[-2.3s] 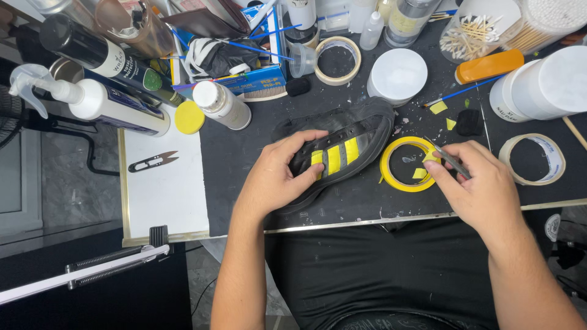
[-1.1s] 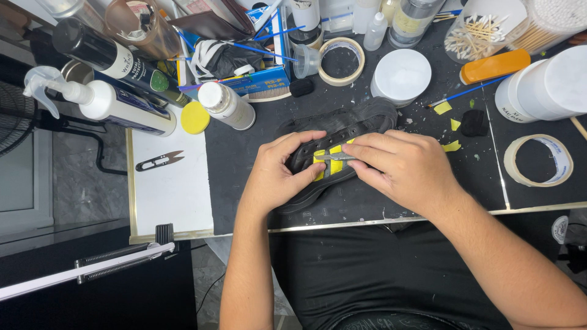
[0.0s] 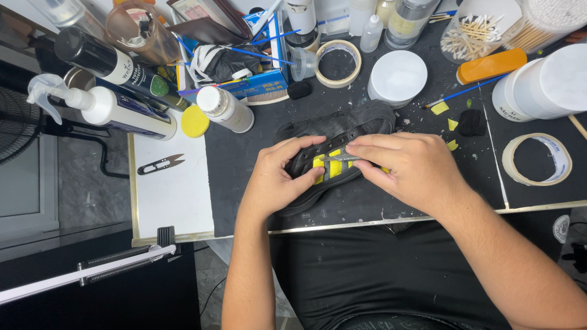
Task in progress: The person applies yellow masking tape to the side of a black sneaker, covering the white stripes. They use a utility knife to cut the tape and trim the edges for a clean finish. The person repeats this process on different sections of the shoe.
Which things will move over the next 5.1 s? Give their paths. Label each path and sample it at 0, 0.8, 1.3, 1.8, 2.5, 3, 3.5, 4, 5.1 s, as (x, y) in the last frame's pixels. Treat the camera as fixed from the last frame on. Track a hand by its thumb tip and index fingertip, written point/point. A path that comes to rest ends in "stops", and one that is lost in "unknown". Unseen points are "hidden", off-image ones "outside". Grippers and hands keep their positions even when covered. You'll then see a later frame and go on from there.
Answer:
utility knife: (344, 158) (362, 159) (342, 204) (335, 206) (337, 206) (335, 208) (358, 178) (355, 173) (385, 163)
left hand: (321, 174)/(323, 138) (315, 166)/(312, 150) (312, 153)/(306, 150) (312, 163)/(305, 147) (276, 150)/(281, 151) (269, 199)/(259, 202) (314, 182)/(294, 160) (297, 168)/(294, 158) (278, 209)/(273, 200)
right hand: (358, 166)/(353, 151) (366, 170)/(357, 150) (350, 207)/(326, 175) (345, 209)/(323, 171) (340, 203)/(327, 159) (335, 202)/(321, 168) (356, 186)/(346, 162) (333, 182)/(344, 164) (372, 177)/(377, 159)

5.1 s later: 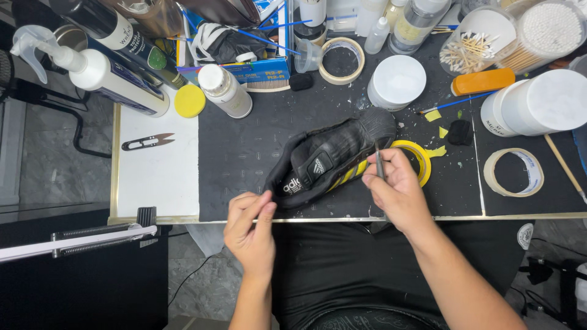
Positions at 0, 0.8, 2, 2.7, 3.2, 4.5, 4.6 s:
utility knife: (380, 165) (415, 180) (398, 184) (407, 189) stops
left hand: (273, 203)/(268, 193) (232, 176)/(227, 171) (333, 201)/(314, 181) (293, 152)/(286, 147) (285, 153)/(280, 154) (293, 157)/(286, 153) (293, 158)/(287, 154)
right hand: (366, 178)/(372, 161) (407, 194)/(410, 182) (385, 187)/(377, 183) (396, 187)/(386, 183) stops

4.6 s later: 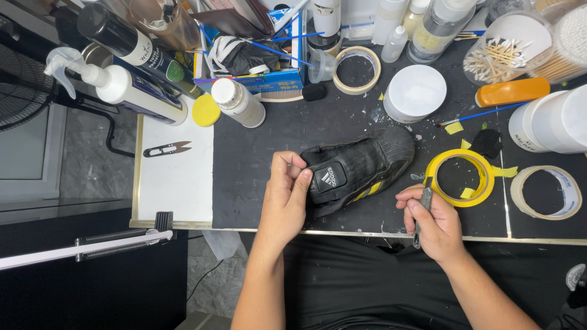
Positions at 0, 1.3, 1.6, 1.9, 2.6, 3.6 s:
black sneaker with white stripes: (349, 174) (360, 207) (365, 212) (362, 205) (338, 175) (359, 172)
utility knife: (424, 205) (433, 188) (423, 175) (417, 153) (456, 202) (466, 198)
small yellow tape scrap: hidden (331, 274) (331, 274) (331, 274) (429, 200) (434, 182)
left hand: (308, 170)/(302, 166) (385, 304)/(386, 287) (336, 212)/(329, 196) (342, 182)/(339, 153) (297, 201)/(300, 177) (338, 195)/(310, 174)
right hand: (412, 203)/(400, 198) (421, 180)/(412, 177) (414, 169)/(414, 174) (395, 156)/(395, 148) (411, 218)/(431, 195) (425, 196)/(427, 179)

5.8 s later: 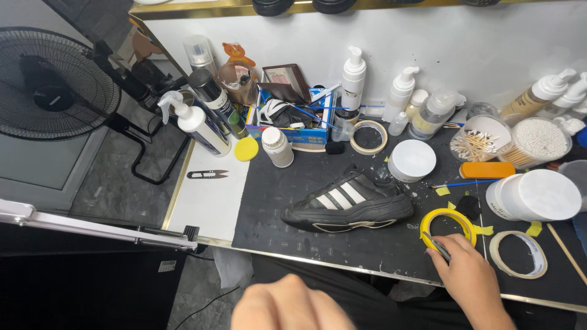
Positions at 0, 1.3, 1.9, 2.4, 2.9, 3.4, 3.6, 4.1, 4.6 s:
utility knife: (439, 248) (448, 242) (447, 246) (443, 250) (461, 235) (475, 234) (475, 233) (479, 257) (487, 293)
yellow masking tape roll: (448, 230) (432, 220) (439, 226) (435, 227) (447, 210) (444, 202) (433, 204) (455, 219) (454, 256)
brown leather wallet: (285, 84) (285, 84) (298, 93) (285, 115) (298, 119) stops
right hand: (431, 251)/(439, 236) (423, 238)/(429, 228) (423, 246)/(433, 238) (418, 249)/(429, 239) (433, 230)/(441, 223) (440, 228)/(448, 216) (439, 232)/(443, 215) (441, 251)/(448, 231) (466, 296)/(460, 277)

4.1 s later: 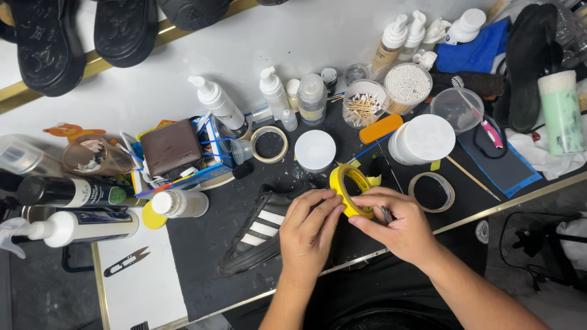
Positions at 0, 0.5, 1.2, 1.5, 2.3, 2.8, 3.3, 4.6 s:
utility knife: (386, 215) (405, 239) (386, 209) (378, 235) (369, 234) stops
yellow masking tape roll: (352, 192) (369, 221) (367, 204) stops
strip of yellow tape: hidden (349, 244) (341, 234) (342, 233) (341, 236) (346, 236) stops
left hand: (345, 211)/(336, 196) (343, 242)/(341, 239) (328, 246)/(323, 243) (330, 249)/(325, 246) (332, 253)/(327, 249) (342, 259)/(338, 254) (338, 258)/(335, 254) (356, 235)/(344, 227)
right hand: (356, 222)/(354, 201) (391, 249)/(381, 235) (393, 222)/(381, 205) (379, 245)/(373, 226) (376, 249)/(370, 230) (376, 250)/(369, 230) (378, 249)/(369, 232) (374, 249)/(373, 236)

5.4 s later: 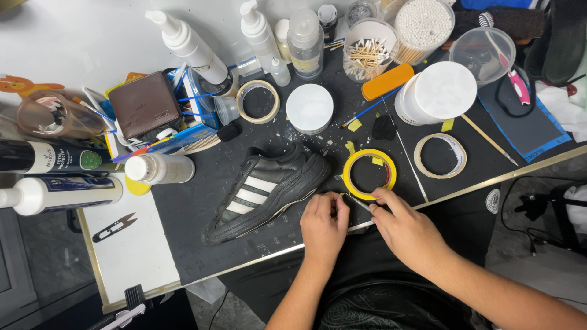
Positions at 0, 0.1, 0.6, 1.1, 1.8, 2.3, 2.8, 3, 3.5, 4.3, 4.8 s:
black sneaker with white stripes: (267, 194) (267, 194) (267, 194) (267, 194) (266, 192) (270, 176) (286, 169) (286, 171) (286, 206) (272, 199) (274, 197)
utility knife: (364, 205) (367, 207) (383, 190) (401, 171) stops
strip of yellow tape: (339, 197) (339, 201) (340, 250) (296, 223) (300, 184) (302, 179) (306, 173) (304, 173) (306, 210) stops
left hand: (342, 200)/(338, 200) (339, 205)/(335, 204) (333, 255)/(324, 238) (291, 229)/(278, 220) (246, 227)/(229, 185) (235, 180)/(208, 144) (284, 181)/(238, 156) (288, 183)/(235, 166) (306, 226)/(246, 199) (299, 224)/(252, 212) (305, 223)/(256, 211)
right hand: (375, 222)/(374, 209) (379, 222)/(378, 210) (377, 199)/(374, 179) (306, 228)/(289, 211) (305, 186)/(292, 163) (307, 177)/(302, 164) (307, 174)/(304, 158) (306, 171)/(304, 156) (307, 211)/(303, 202) (306, 219)/(304, 207) (308, 215)/(306, 206)

